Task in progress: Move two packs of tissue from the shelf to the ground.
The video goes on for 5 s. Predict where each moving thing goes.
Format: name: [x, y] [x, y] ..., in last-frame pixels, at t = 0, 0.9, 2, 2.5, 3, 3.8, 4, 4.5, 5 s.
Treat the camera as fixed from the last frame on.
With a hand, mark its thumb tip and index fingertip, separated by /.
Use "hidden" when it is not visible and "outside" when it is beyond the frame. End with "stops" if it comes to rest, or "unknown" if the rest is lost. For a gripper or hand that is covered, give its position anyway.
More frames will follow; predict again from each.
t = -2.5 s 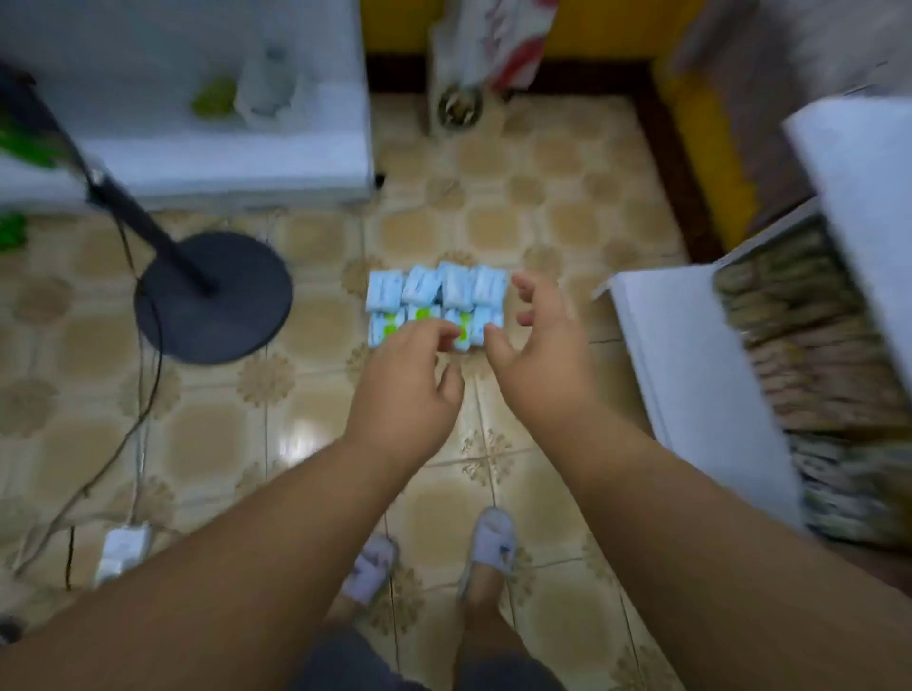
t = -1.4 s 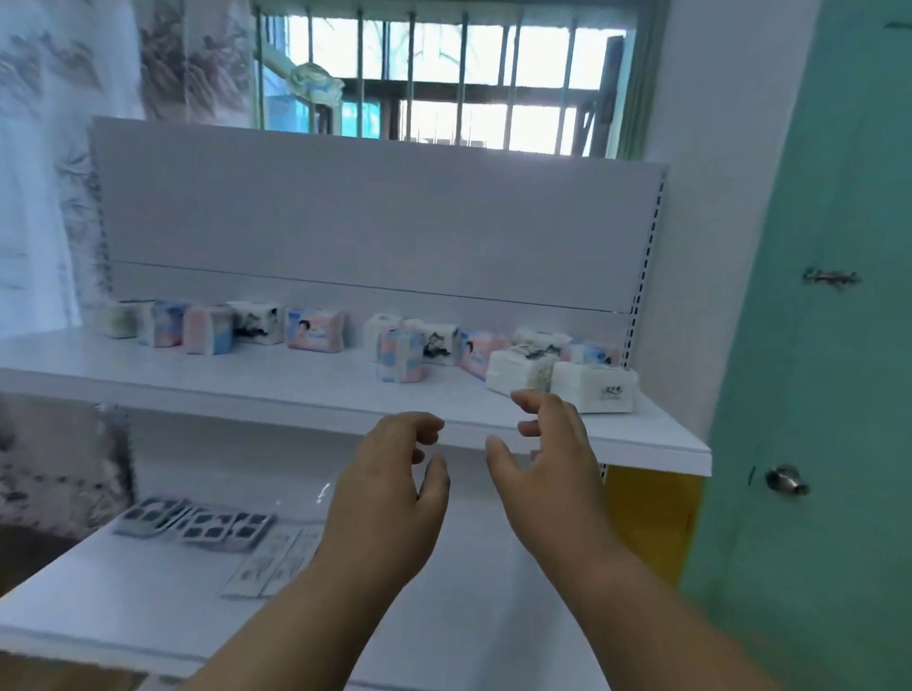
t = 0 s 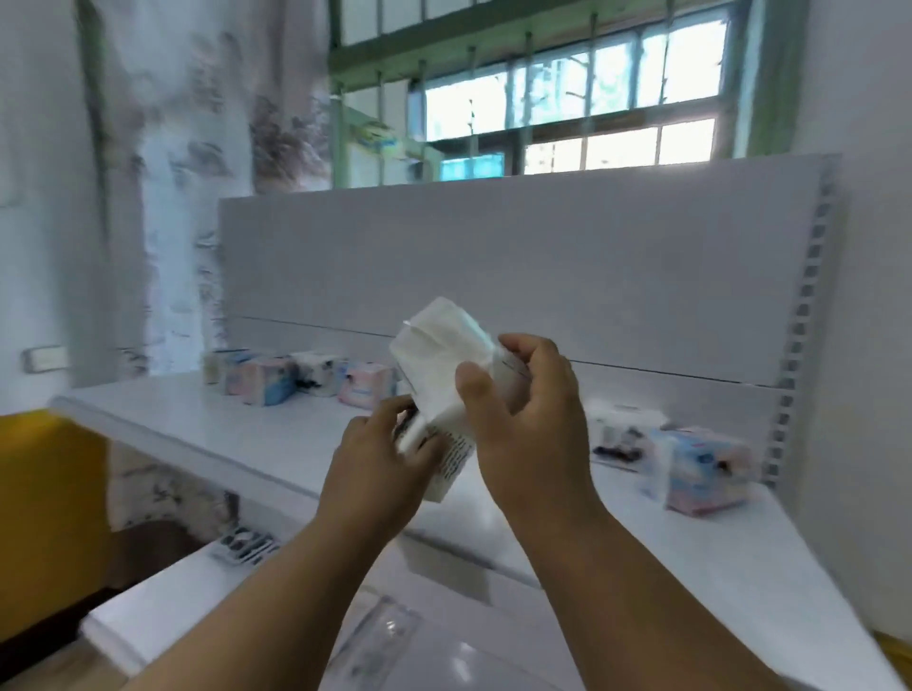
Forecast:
white tissue pack with cat drawing: [439, 456] outside outside outside hidden hidden hidden hidden hidden
white tissue pack with barcode label: [453, 359] outside outside outside outside stops
left hand: [443, 434]/[422, 411] outside outside outside outside outside outside [212, 448]/[212, 417] [306, 366]/[308, 350]
right hand: [462, 362]/[492, 336] outside outside outside outside outside outside/[17, 562] [225, 459]/[241, 414] [359, 385]/[380, 366]

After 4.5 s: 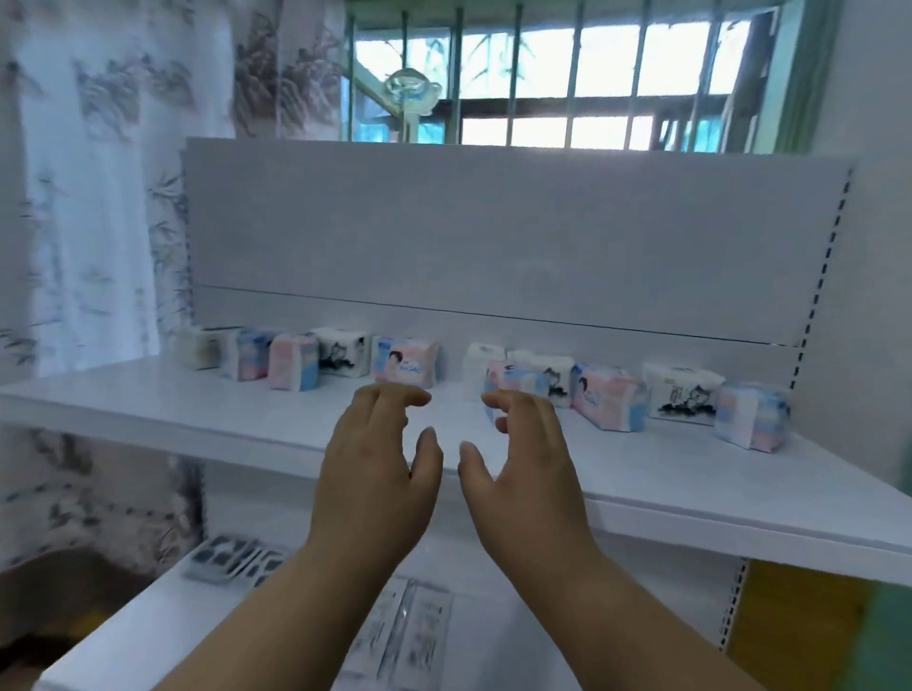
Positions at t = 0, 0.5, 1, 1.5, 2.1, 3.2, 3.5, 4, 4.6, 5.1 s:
white tissue pack with barcode label: [483, 363] [474, 369] [465, 374] [458, 319] [445, 289] outside hidden hidden outside outside
white tissue pack with cat drawing: [553, 378] [553, 378] [553, 378] [516, 363] [497, 332] outside outside outside outside outside
left hand: [433, 427]/[430, 393] [424, 338]/[424, 320] [444, 338]/[442, 339] [455, 319]/[433, 310] [439, 292]/[419, 275] outside unknown
right hand: [458, 437]/[475, 387] [453, 358]/[467, 338] [472, 342]/[482, 333] [513, 347]/[515, 341] [484, 317]/[492, 293] outside outside outside outside outside

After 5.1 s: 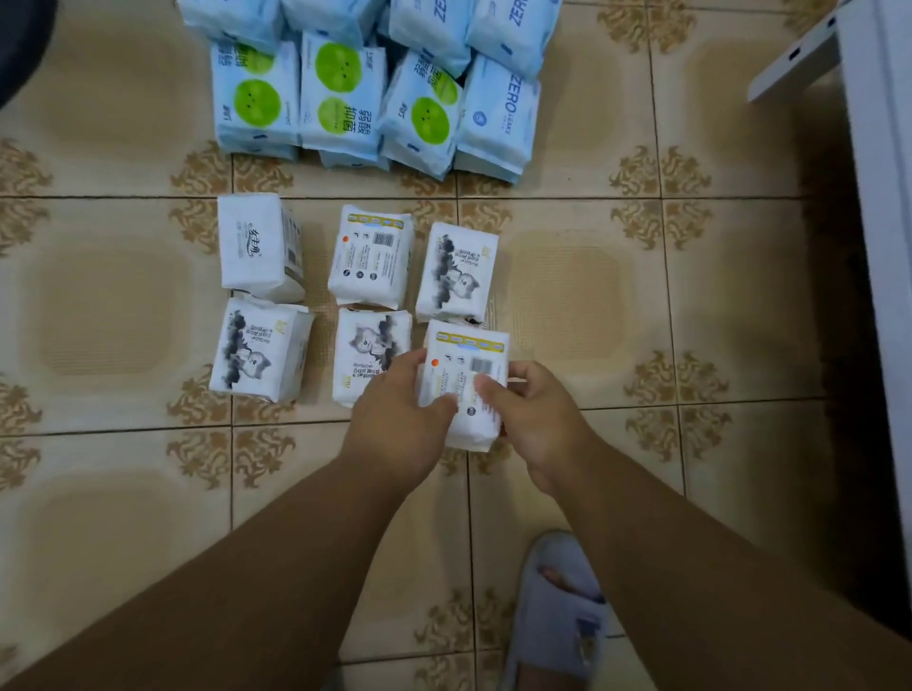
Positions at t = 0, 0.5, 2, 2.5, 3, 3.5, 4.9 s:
left hand: [452, 392]/[435, 348] [473, 441]/[496, 314] unknown
right hand: [474, 379]/[485, 375] [514, 388]/[556, 301] unknown

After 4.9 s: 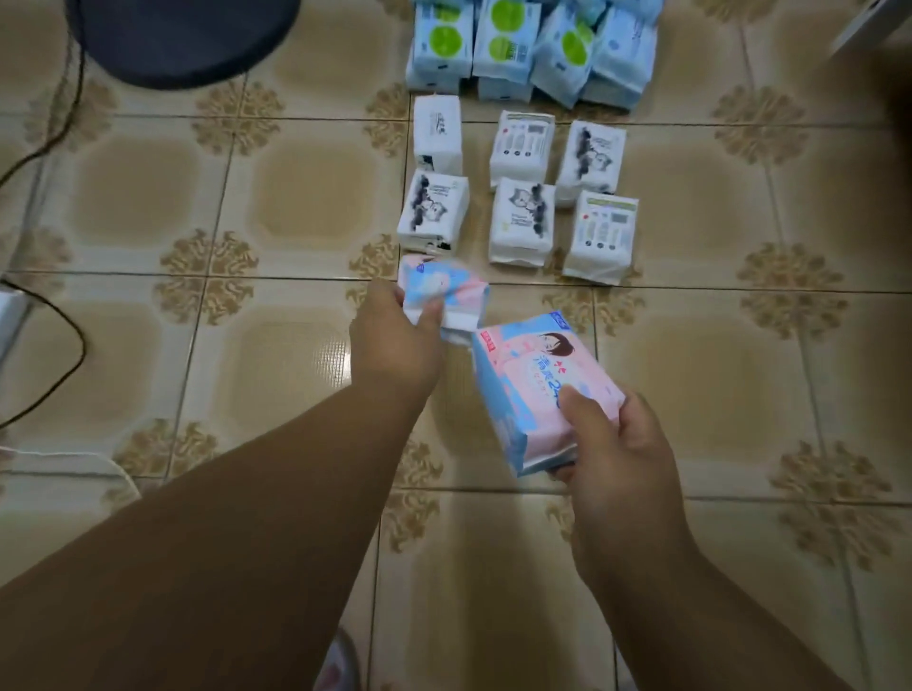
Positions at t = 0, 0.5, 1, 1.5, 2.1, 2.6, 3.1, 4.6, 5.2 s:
pink and blue tissue pack: [443, 295] [427, 340] stops
pink and blue tissue pack: [544, 389] [428, 447] [425, 464] stops
left hand: [433, 304]/[412, 309] [377, 396]/[375, 377] [264, 537]/[322, 392] unknown
right hand: [556, 396]/[558, 386] [434, 454]/[446, 441] [452, 491]/[512, 296] unknown

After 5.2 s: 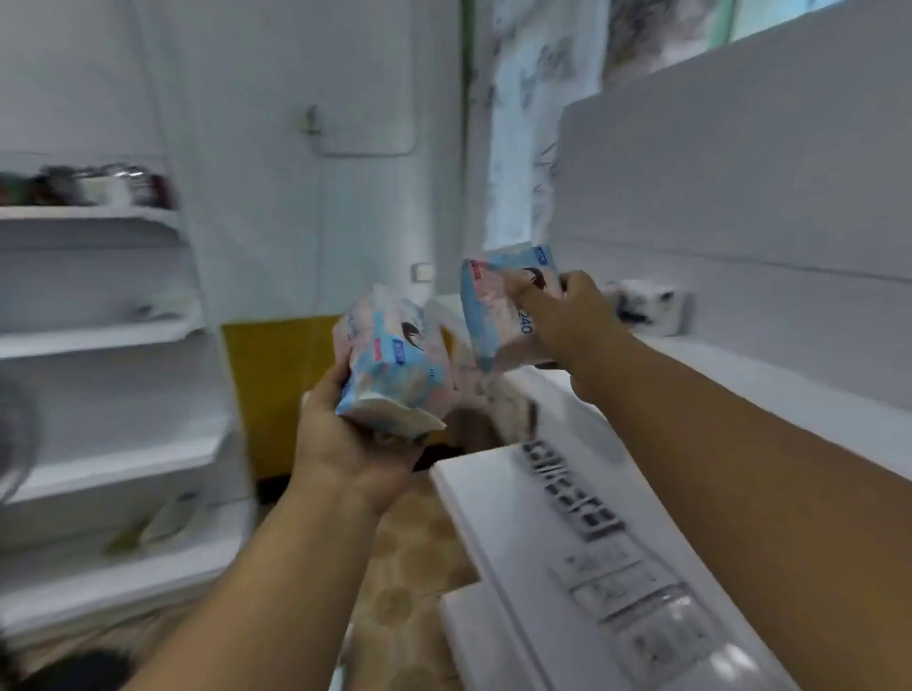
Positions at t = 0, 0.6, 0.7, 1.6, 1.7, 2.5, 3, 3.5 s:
pink and blue tissue pack: [392, 365] outside outside outside outside outside stops
pink and blue tissue pack: [510, 306] outside outside outside stops
left hand: [349, 357]/[397, 355] outside outside outside outside outside outside [396, 435]/[404, 382]
right hand: [496, 275]/[522, 293] outside outside outside outside outside outside/[224, 664] [440, 433]/[463, 371]

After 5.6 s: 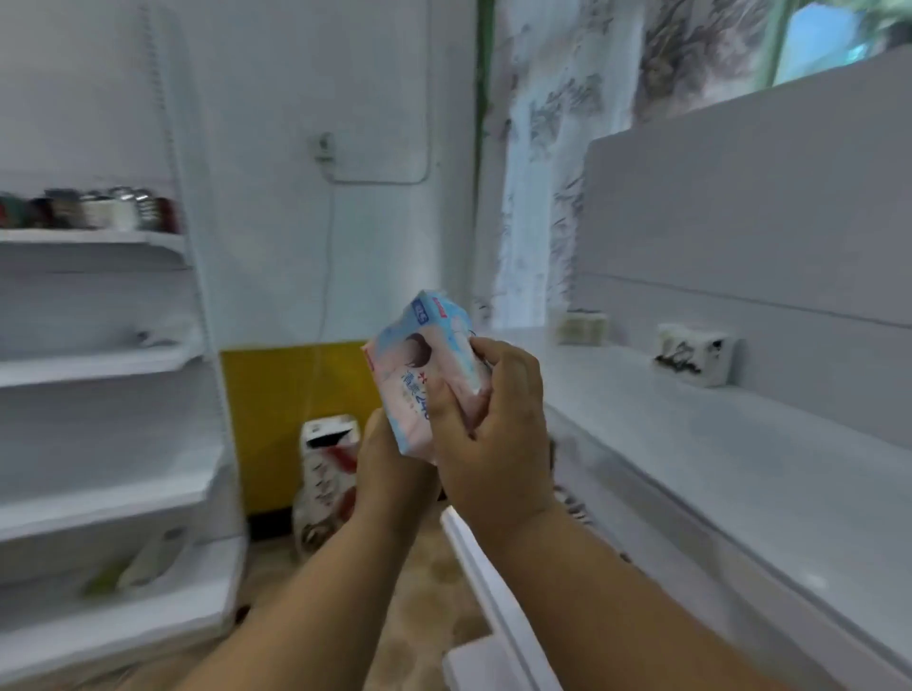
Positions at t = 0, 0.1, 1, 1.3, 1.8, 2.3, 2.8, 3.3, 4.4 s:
pink and blue tissue pack: [428, 373] [338, 455] outside outside outside outside hidden hidden hidden
white tissue pack with cat drawing: [693, 353] [693, 353] [693, 353] [693, 353] [693, 353] [693, 353] [693, 353] [693, 353] [664, 346]
right hand: [419, 400]/[450, 369] [367, 443]/[399, 411] outside outside outside outside outside [558, 375]/[572, 346] [639, 340]/[656, 313]

